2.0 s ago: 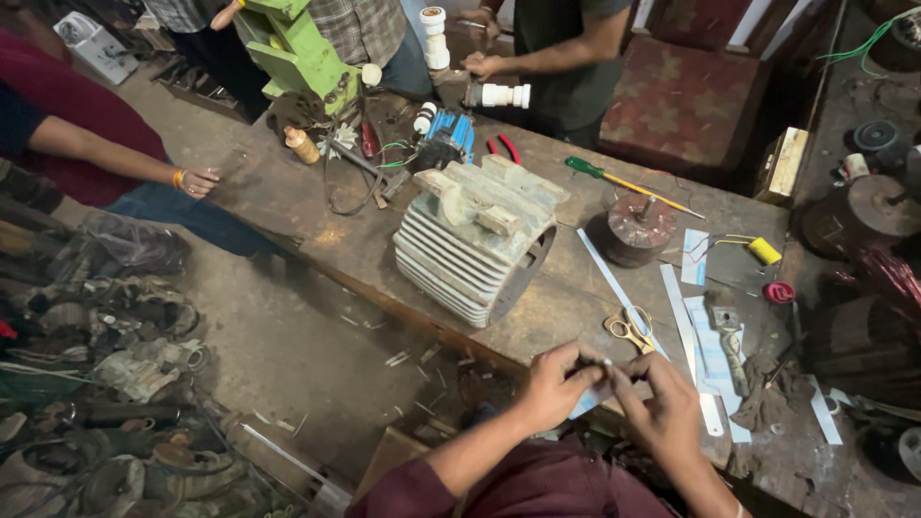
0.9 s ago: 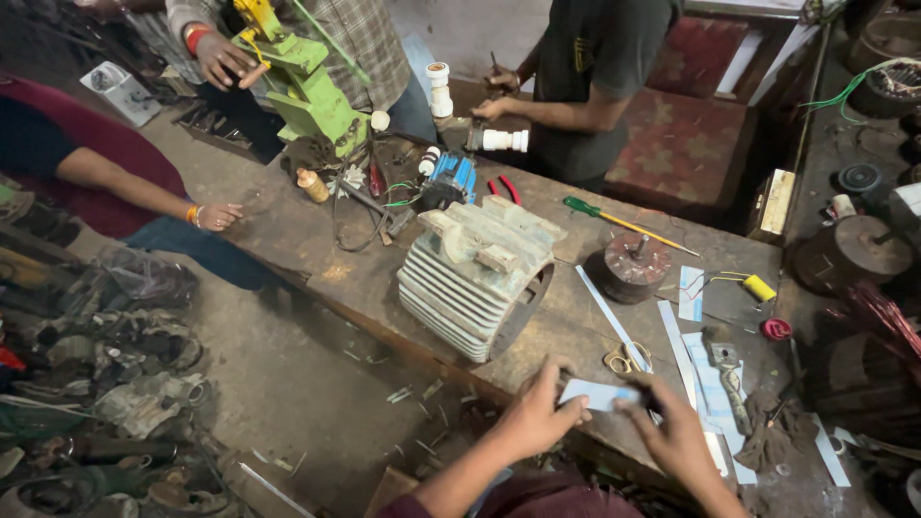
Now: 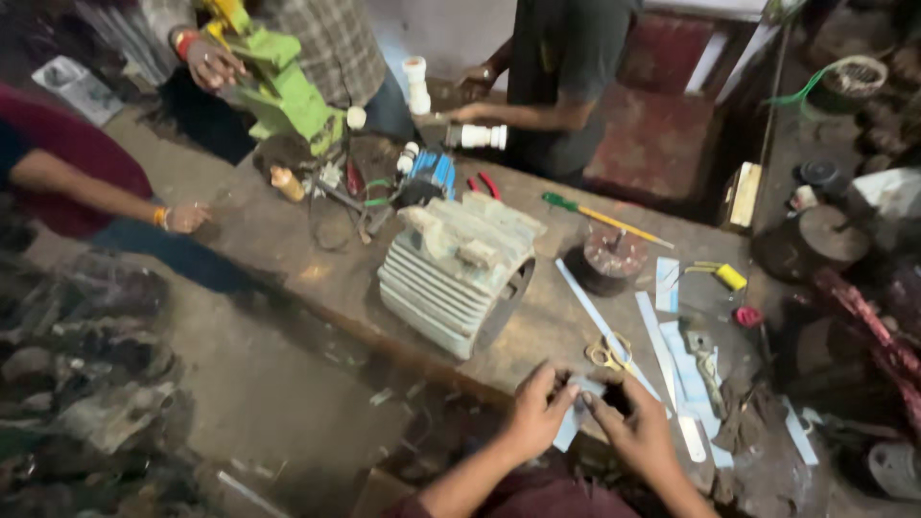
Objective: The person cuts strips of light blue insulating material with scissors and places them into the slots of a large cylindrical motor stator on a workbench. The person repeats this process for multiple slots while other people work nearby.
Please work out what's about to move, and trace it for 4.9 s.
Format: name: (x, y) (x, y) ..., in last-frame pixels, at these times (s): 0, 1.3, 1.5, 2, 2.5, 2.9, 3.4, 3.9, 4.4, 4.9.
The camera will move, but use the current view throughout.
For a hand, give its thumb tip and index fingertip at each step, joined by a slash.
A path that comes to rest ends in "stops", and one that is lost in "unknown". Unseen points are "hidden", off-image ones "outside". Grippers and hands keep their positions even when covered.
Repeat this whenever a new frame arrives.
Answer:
brass-handled scissors: (610, 357) (596, 361) (615, 356) (614, 362) (626, 360) (643, 370) (615, 375) (611, 383) (612, 360) (615, 377)
light blue insulation strip: (574, 410) (551, 344) (552, 340) (552, 345) (592, 356) (597, 365) (555, 334) (557, 336) (570, 351) (535, 305)
left hand: (577, 393)/(579, 379) (576, 384)/(578, 359) (575, 386)/(579, 356) (571, 379)/(577, 365) (591, 379)/(584, 367) (583, 351)/(574, 355) (569, 379)/(575, 353) (568, 382)/(577, 363) (559, 346)/(566, 333) (509, 337)/(502, 322)
right hand: (596, 404)/(599, 390) (596, 362)/(601, 353) (593, 355)/(595, 345) (597, 349)/(597, 344) (603, 353)/(602, 346) (615, 356)/(614, 348) (598, 360)/(597, 346) (599, 364)/(595, 351) (604, 365)/(617, 334) (533, 318)/(538, 297)

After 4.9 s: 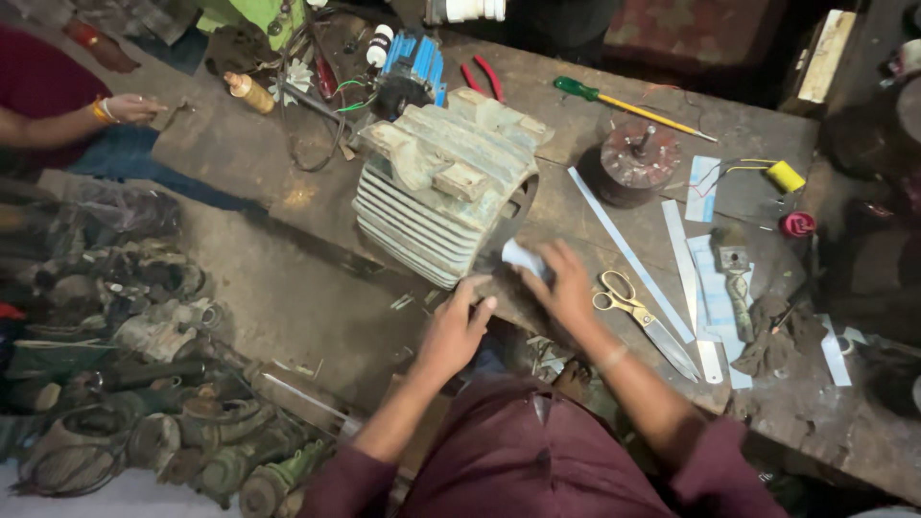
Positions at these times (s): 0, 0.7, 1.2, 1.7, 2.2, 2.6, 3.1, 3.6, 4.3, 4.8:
grey finned motor stator: (448, 190) (448, 190) (448, 190) (444, 200) (441, 204) (446, 208) (451, 201) (452, 205) (449, 189) (442, 198)
light blue insulation strip: (522, 258) (502, 229) hidden hidden hidden hidden hidden hidden hidden hidden
left hand: (489, 303)/(483, 282) (426, 315)/(419, 298) (348, 250)/(351, 248) (385, 204)/(389, 199) (399, 207)/(403, 204) (397, 193)/(402, 187) (359, 232)/(382, 217) (372, 219)/(367, 212) (362, 157)/(363, 164) (526, 307)/(526, 294)
right hand: (521, 273)/(526, 248) (503, 238)/(509, 217) (495, 238)/(499, 225) (495, 239)/(497, 224) (497, 245)/(487, 225) (491, 253)/(482, 227) (472, 293)/(468, 250) (478, 238)/(466, 244) (526, 250)/(526, 243) (653, 330)/(672, 304)

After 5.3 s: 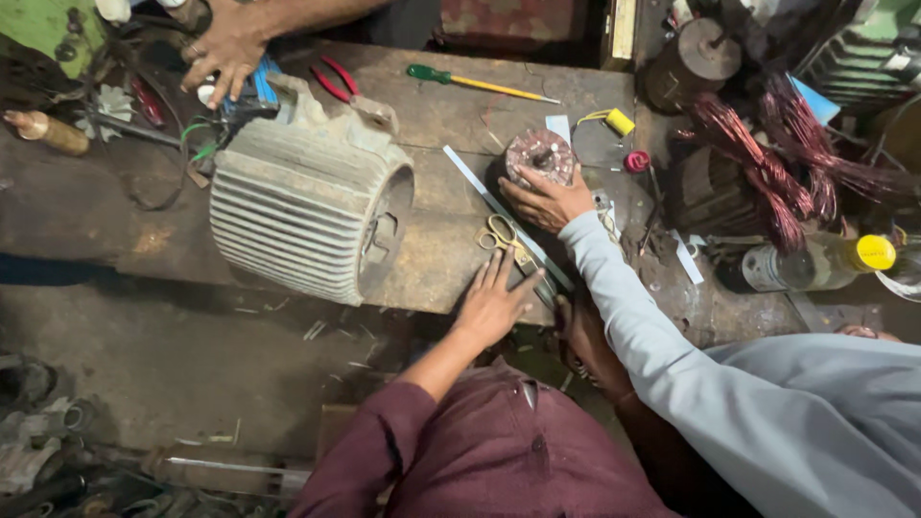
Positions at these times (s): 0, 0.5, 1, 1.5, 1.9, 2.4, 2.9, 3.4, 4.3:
light blue insulation strip: hidden (582, 286) (591, 286) (511, 318) (470, 317) (561, 312) (490, 310) (471, 294) (475, 330)
narrow light blue insulation strip: hidden hidden hidden (506, 279) (483, 283) (504, 240) stops
left hand: (526, 307)/(540, 270) (515, 289)/(519, 256) (496, 327)/(501, 310) (488, 295)/(484, 282) (465, 292)/(455, 284) (499, 288)/(489, 267) (480, 306)/(482, 290) (451, 314)/(456, 307) (466, 325)/(472, 313)
right hand: (570, 194)/(536, 175) (577, 155)/(530, 151) (592, 157)/(529, 159) (509, 300)/(516, 285) (521, 302)/(526, 269) (596, 354)/(580, 326) (521, 304)/(515, 277) (475, 322)/(474, 310) (487, 335)/(489, 326)

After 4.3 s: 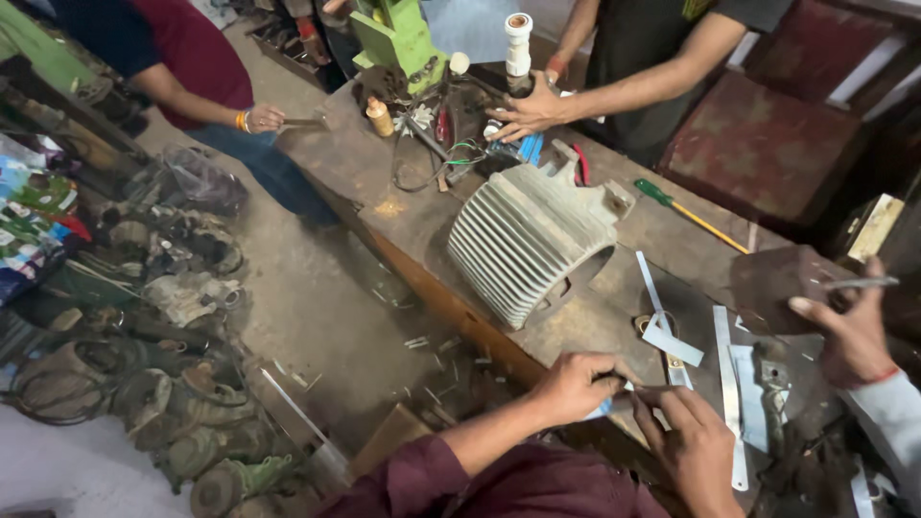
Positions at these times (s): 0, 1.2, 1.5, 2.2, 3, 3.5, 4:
light blue insulation strip: (604, 403) (633, 382) (632, 394) (624, 413) (598, 371) (586, 351) (586, 354)
left hand: (620, 384)/(631, 376) (621, 396)/(623, 363) (630, 390)/(626, 380) (635, 386)/(633, 374) (626, 357)/(627, 353) (605, 396)/(612, 372) (598, 388)/(616, 369)
right hand: (641, 401)/(647, 393) (653, 404)/(663, 377) (650, 402)/(657, 391) (653, 391)/(656, 382) (655, 365)/(672, 352) (653, 364)/(658, 354) (651, 368)/(663, 344)

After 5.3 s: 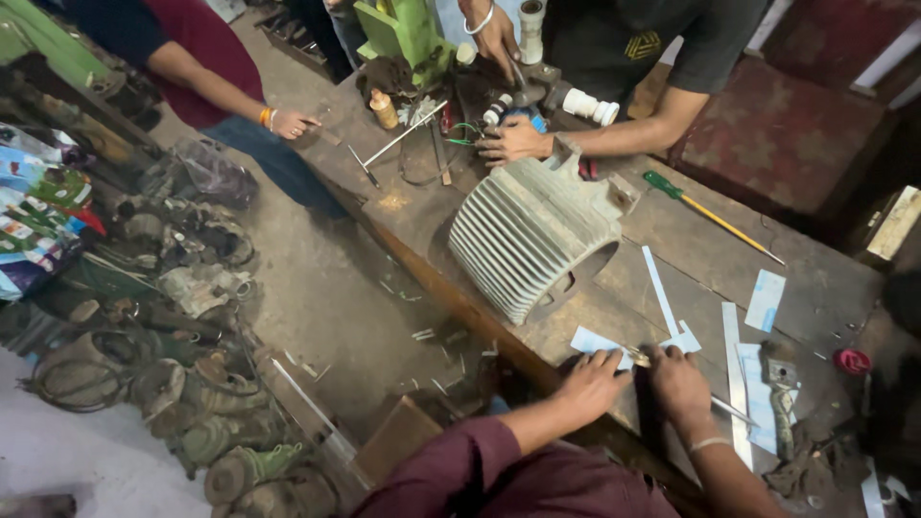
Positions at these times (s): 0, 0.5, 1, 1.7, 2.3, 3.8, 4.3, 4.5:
grey finned motor stator: (535, 235) (535, 235) (535, 235) (535, 235) (535, 235) (533, 239) (520, 262) (520, 267)
brass-handled scissors: (676, 377) (699, 403) (683, 384) (656, 374) (673, 364) (674, 375) stops
light blue insulation strip: (600, 347) (659, 402) (632, 374) (605, 347) (627, 360) (552, 302) hidden hidden
left hand: (612, 390)/(626, 378) (650, 433)/(656, 422) (639, 357)/(639, 350) (596, 392)/(618, 373) (621, 357)/(632, 347) (463, 226)/(471, 235) (479, 243)/(489, 255) (487, 242)/(498, 255)
right hand: (656, 369)/(652, 356) (669, 389)/(670, 385) (668, 380)/(680, 369) (640, 365)/(644, 362) (649, 384)/(676, 348) (542, 305)/(547, 290) (536, 328)/(541, 312) (543, 325)/(550, 306)

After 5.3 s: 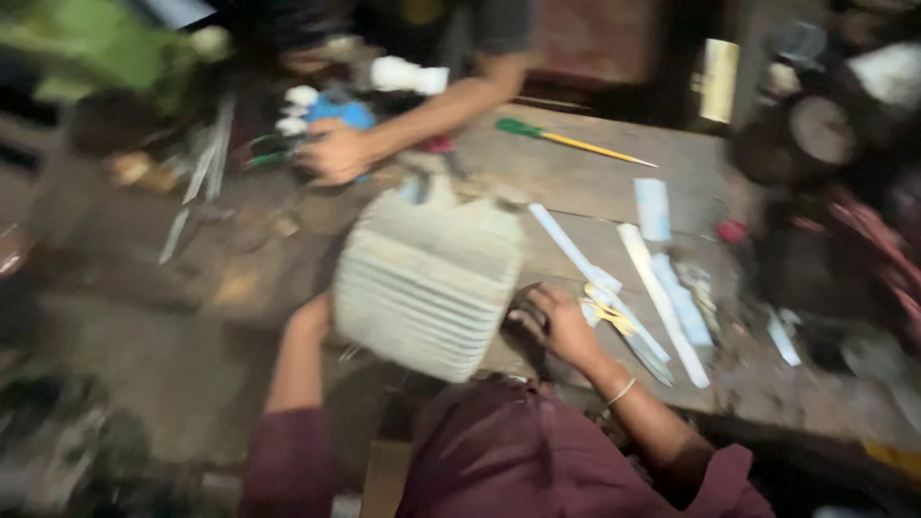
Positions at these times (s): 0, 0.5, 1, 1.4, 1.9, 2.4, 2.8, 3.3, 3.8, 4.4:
grey finned motor stator: (429, 279) (411, 268) (440, 293) stops
pile of light blue insulation strips: (682, 301) (666, 253) (690, 269) (710, 282) (713, 302) (749, 341) (787, 400) stops
light blue insulation strip: hidden hidden hidden hidden hidden (741, 338) (698, 386) (631, 418) (619, 415) (658, 415)
left hand: (349, 278)/(368, 282) (320, 281)/(336, 287) (303, 382)/(320, 370) (463, 411)/(475, 402) (916, 325)/(910, 170) (912, 229)/outside outside (645, 411)/(635, 386) (611, 411)/(623, 402) (653, 430)/(640, 419)
right hand: (527, 322)/(528, 301) (648, 262)/(651, 250) (675, 298)/(696, 273) (689, 305)/(693, 297) (691, 316)/(686, 304) (715, 328)/(726, 322) (682, 346)/(694, 330) (657, 397)/(654, 378) (642, 427)/(646, 412) (667, 420)/(669, 412)

